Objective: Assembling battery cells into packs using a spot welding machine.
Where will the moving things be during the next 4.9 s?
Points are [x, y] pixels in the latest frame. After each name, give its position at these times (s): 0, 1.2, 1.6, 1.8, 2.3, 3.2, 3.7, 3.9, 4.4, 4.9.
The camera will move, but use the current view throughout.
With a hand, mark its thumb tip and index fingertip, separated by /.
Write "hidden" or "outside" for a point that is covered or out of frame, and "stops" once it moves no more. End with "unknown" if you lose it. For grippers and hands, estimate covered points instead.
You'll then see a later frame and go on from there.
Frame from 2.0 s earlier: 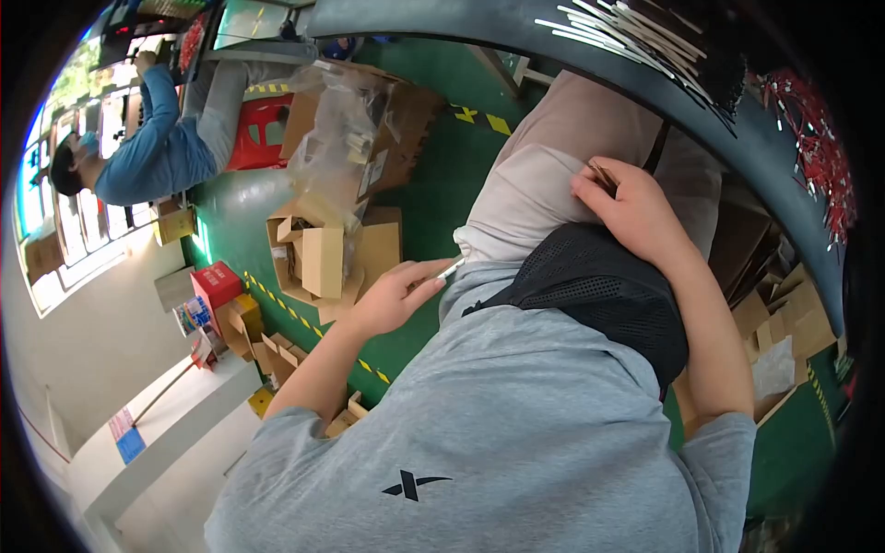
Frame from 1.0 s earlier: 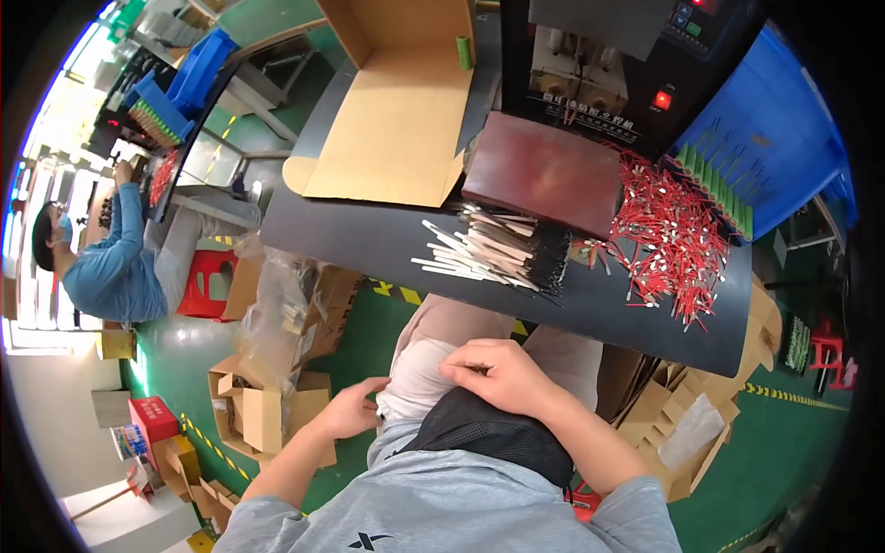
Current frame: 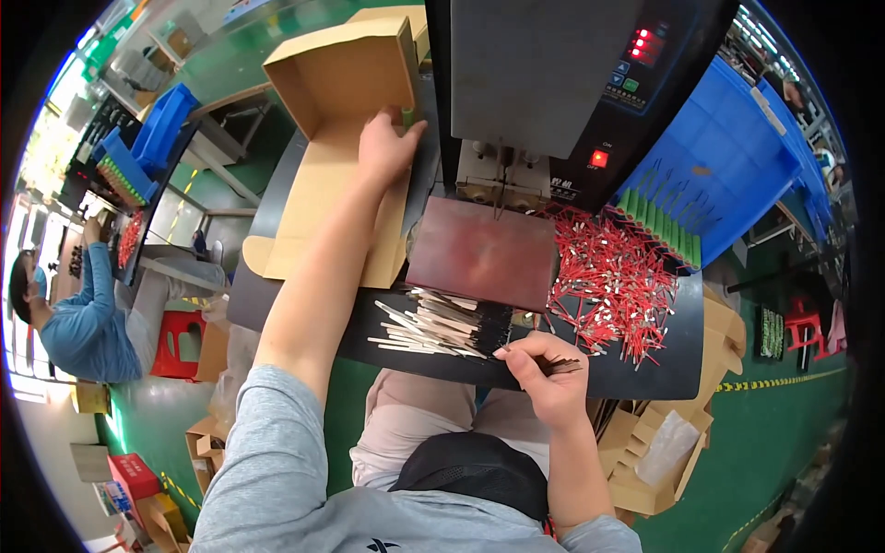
green battery cell: [408, 119] [506, 206] [502, 209] [503, 212] [499, 215] [475, 269] [465, 222] [474, 217] [474, 222] [497, 218]
bunch of black wires with metal tabs: [559, 365] [579, 202] [582, 195] [583, 198] [582, 200] [590, 321] [575, 316] [575, 317] [584, 290] [598, 246]
black wire with metal tab: hidden hidden hidden hidden hidden [527, 290] [485, 284] [472, 274] [465, 279] [480, 289]
red wire lead: hidden hidden hidden hidden hidden hidden hidden hidden [585, 282] [520, 216]
left hand: [425, 125]/[399, 114] [499, 230]/[499, 199] [506, 237]/[498, 198] [508, 238]/[498, 200] [506, 240]/[498, 205] [475, 285]/[491, 251] [476, 224]/[473, 199] [485, 232]/[484, 206] [483, 236]/[485, 212] [493, 241]/[495, 214]
right hand: [511, 352]/[501, 353] [529, 202]/[521, 230] [532, 194]/[531, 217] [533, 198]/[531, 219] [530, 197]/[524, 220] [576, 311]/[586, 294] [570, 312]/[581, 304] [567, 313]/[577, 306] [591, 289]/[593, 275] [534, 223]/[532, 217]

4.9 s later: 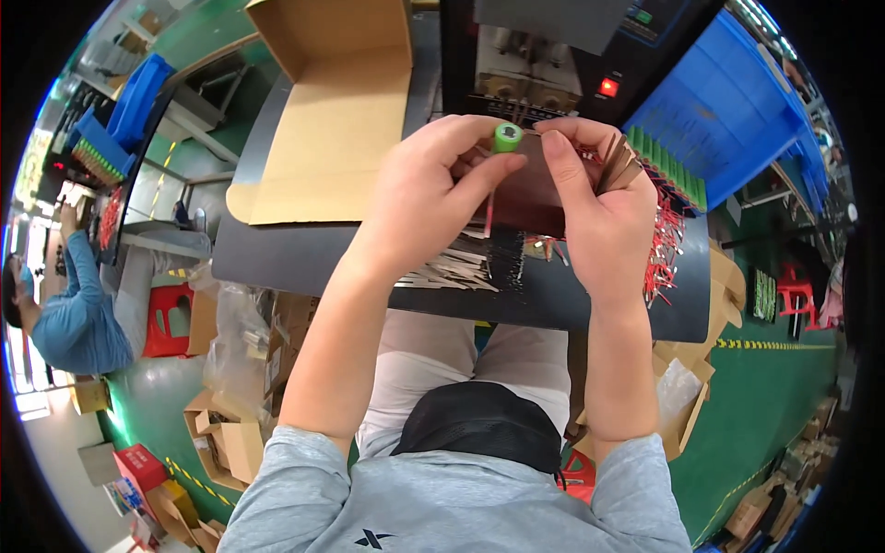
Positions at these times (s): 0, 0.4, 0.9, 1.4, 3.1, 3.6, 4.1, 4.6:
green battery cell: [506, 138] [513, 134] [516, 134] [510, 137] [639, 146] hidden hidden hidden
empty cardboard box: [332, 111] [332, 111] [332, 111] [332, 111] [332, 111] [332, 111] [335, 106] [209, 91]
bunch of black wires with metal tabs: [618, 166] [613, 170] [619, 169] [612, 170] hidden [630, 316] [616, 300] [615, 298]
left hand: [503, 163]/[503, 135] [508, 156]/[506, 128] [512, 159]/[509, 129] [508, 158]/[506, 129] [528, 316]/[536, 308] [427, 257]/[434, 239] [375, 190]/[368, 174] [45, 216]/[46, 213]
right hand: [551, 139]/[546, 135] [539, 138]/[539, 128] [542, 138]/[543, 125] [538, 140]/[541, 128] [635, 147]/[646, 139] [604, 275]/[577, 287] [587, 265]/[563, 276] [586, 264]/[561, 277]

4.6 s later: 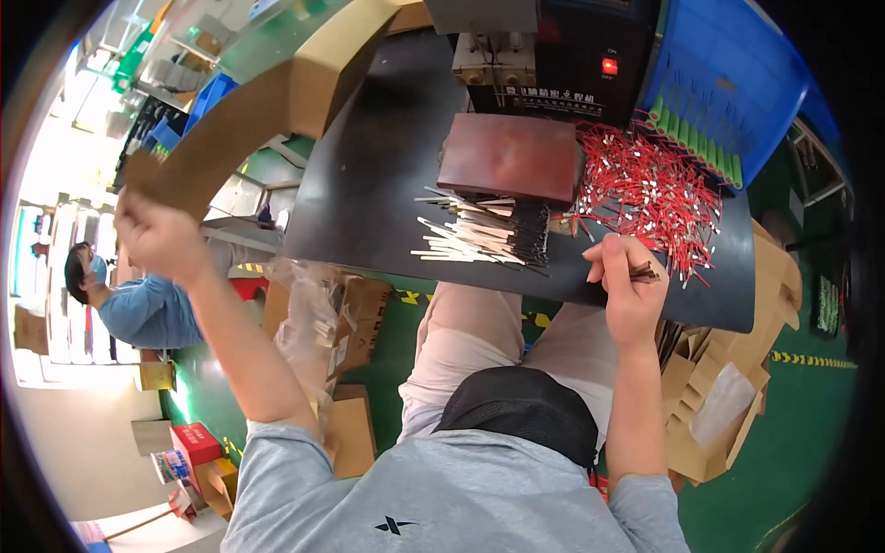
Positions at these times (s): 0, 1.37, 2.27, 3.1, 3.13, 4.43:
empty cardboard box: [270, 104] [728, 472] [744, 415] [728, 353] [727, 353] [706, 394]
bunch of black wires with metal tabs: [643, 272] hidden [755, 500] hidden hidden hidden
right hand: [610, 236]/[588, 252] [713, 479]/[701, 482] [755, 481]/[743, 474] [776, 423]/[783, 421] [777, 415]/[786, 412] [742, 366]/[747, 371]

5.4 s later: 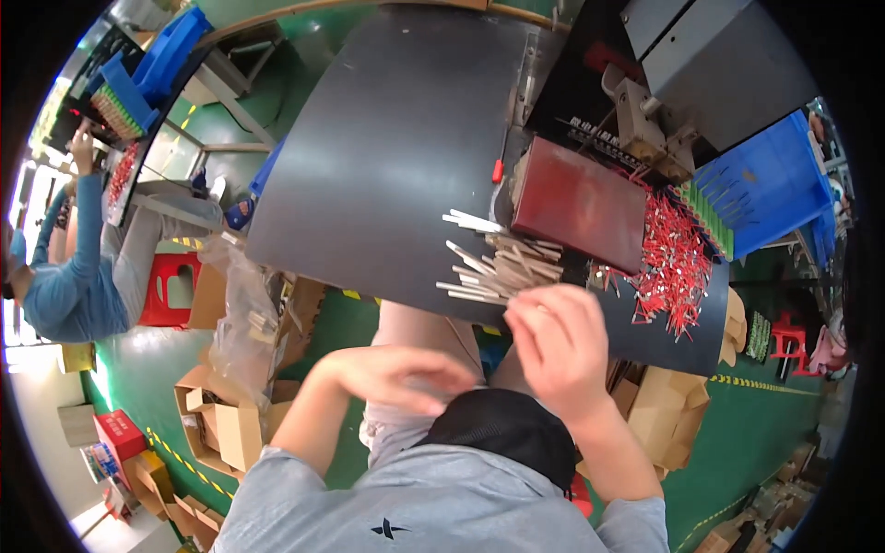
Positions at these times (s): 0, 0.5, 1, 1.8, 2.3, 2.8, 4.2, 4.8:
cardboard box of battery cells: hidden outside outside outside [391, 50] [373, 97] [370, 76] [341, 99]
left hand: [439, 415]/[471, 384] [448, 30]/outside [462, 10]/outside [437, 24]/[447, 1] [375, 100]/[393, 60] [364, 172]/[391, 111] [298, 16]/[235, 33] [338, 144]/[344, 107]
right hand: [516, 317]/[520, 308] [436, 341]/[448, 343] [430, 343]/[446, 349] [438, 318]/[452, 329] [440, 301]/[449, 308] [446, 297]/[454, 307] [457, 302]/[465, 313] [445, 304]/[456, 311]

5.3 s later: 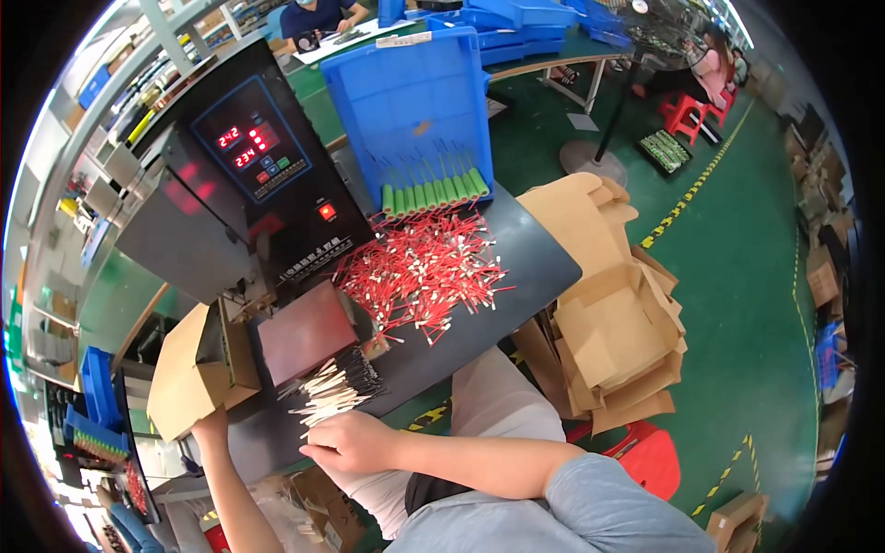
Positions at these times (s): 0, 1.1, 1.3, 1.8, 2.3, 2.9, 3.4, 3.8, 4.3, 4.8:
cardboard box of battery cells: [201, 366] [192, 372] [208, 373] [208, 373] [208, 373] [208, 373] [208, 373] [208, 373] [208, 373] [218, 375]
white paper sheet: hidden [220, 391] [274, 455] [315, 512] [493, 395] [493, 423] [520, 324] hidden hidden hidden
left hand: [210, 393]/[198, 378] [222, 413]/[214, 404] [267, 459]/[260, 447] [295, 505]/[309, 486] [465, 471]/[454, 416] [479, 411]/[484, 401] [504, 421]/[503, 399] [369, 486]/[365, 476] [201, 407]/[178, 394] [197, 377]/[191, 365]
right hand: [307, 451]/[327, 448] [315, 452]/[313, 445] [310, 468]/[278, 413] [339, 512]/[316, 503] [516, 401]/[507, 377] [513, 430]/[498, 420] [528, 325]/[524, 316] [463, 295]/[470, 273] [509, 328]/[505, 306] [410, 447]/[398, 450]

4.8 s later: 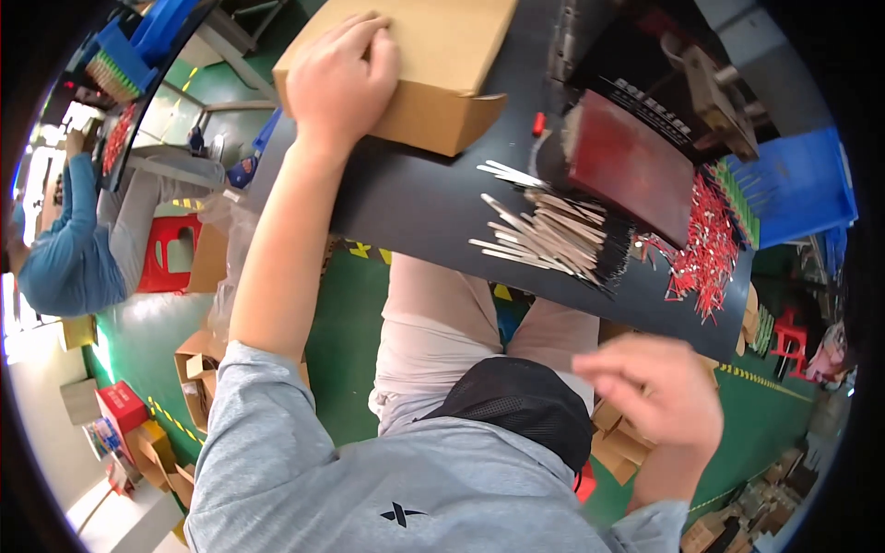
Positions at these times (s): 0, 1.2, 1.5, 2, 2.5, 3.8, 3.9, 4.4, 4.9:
cardboard box of battery cells: [408, 62] [283, 141] [258, 177] [264, 123] [340, 87] [414, 33] [416, 33] [435, 22] [432, 29]
left hand: [379, 38]/[378, 20] [227, 179]/[235, 165] [196, 232]/[219, 212] [175, 134]/[188, 92] [259, 203]/[241, 59] [395, 106]/[458, 19] [398, 104]/[461, 18] [455, 84]/[477, 20] [412, 81]/[491, 16]
right hand: [602, 380]/[584, 369] [317, 120]/[361, 74] [289, 233]/[320, 154] [265, 278]/[321, 185] [291, 221]/[272, 212] [383, 376]/[381, 367] [385, 376]/[382, 367] [405, 372]/[405, 362] [412, 363]/[416, 355]

